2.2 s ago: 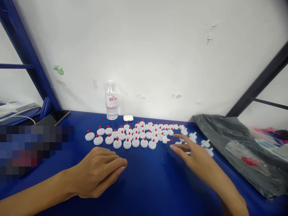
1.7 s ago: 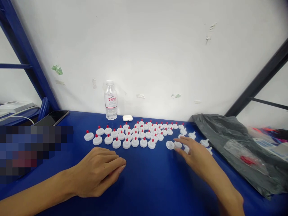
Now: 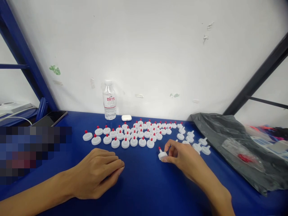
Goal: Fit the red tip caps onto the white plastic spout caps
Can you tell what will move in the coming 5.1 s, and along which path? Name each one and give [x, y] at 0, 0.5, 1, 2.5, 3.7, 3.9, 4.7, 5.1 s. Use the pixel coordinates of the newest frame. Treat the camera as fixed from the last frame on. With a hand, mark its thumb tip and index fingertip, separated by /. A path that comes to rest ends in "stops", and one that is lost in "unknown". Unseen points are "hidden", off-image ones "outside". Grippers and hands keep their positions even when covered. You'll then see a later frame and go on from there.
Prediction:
white spout cap with red tip: [162, 155] [168, 151] [167, 153] [160, 142] stops
white spout cap: hidden hidden hidden [173, 146] [153, 155] [154, 156] [151, 157] [139, 161]
left hand: [120, 167]/[121, 174] [120, 169]/[121, 175] [120, 169]/[121, 176] [114, 163]/[116, 166] [109, 164]/[113, 170] [102, 171]/[114, 173] [123, 158]/[121, 161] [122, 156]/[130, 154]
right hand: [165, 158]/[166, 154] [173, 153]/[167, 151] [173, 155]/[168, 152] [173, 148]/[169, 142] [155, 160]/[151, 154] [155, 159]/[152, 155] [152, 159]/[148, 154] [139, 166]/[134, 157]

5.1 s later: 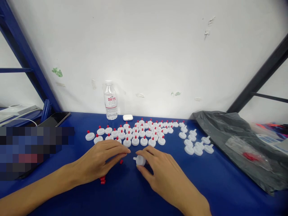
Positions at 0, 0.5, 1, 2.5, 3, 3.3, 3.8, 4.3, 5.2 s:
white spout cap: [140, 160] [137, 161] [136, 161] [136, 172] [148, 159] [181, 137] [175, 150] [168, 135] [168, 135]
white spout cap: [189, 150] [189, 150] [189, 150] [189, 150] [189, 150] hidden hidden hidden [172, 154]
red tip cap: hidden hidden hidden [125, 175] [137, 161] [176, 134] [175, 144] [169, 131] [169, 131]
red tip cap: [121, 161] [121, 161] [121, 161] [121, 161] [121, 161] [122, 192] hidden hidden hidden
left hand: [123, 155]/[132, 153] [123, 162]/[131, 159] [122, 164]/[133, 159] [122, 174]/[136, 163] [127, 175]/[137, 157] [122, 200]/[125, 196] [124, 182]/[127, 187] [122, 176]/[130, 184] [120, 173]/[135, 177]
right hand: [141, 165]/[135, 156] [137, 167]/[132, 155] [135, 168]/[132, 155] [133, 184]/[121, 175] [147, 165]/[143, 153] [179, 138]/[179, 135] [175, 146]/[175, 148] [176, 143]/[174, 146] [174, 158]/[173, 152]

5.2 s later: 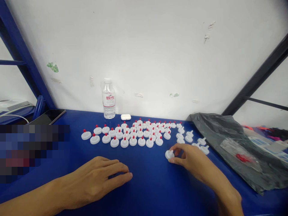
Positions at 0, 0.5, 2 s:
white spout cap: [170, 155] [137, 164] [129, 172]
left hand: [117, 173]/[133, 178] [118, 166]/[130, 163] [121, 184]/[130, 144]
right hand: [172, 159]/[170, 153] [139, 169]/[136, 161] [130, 180]/[121, 164]

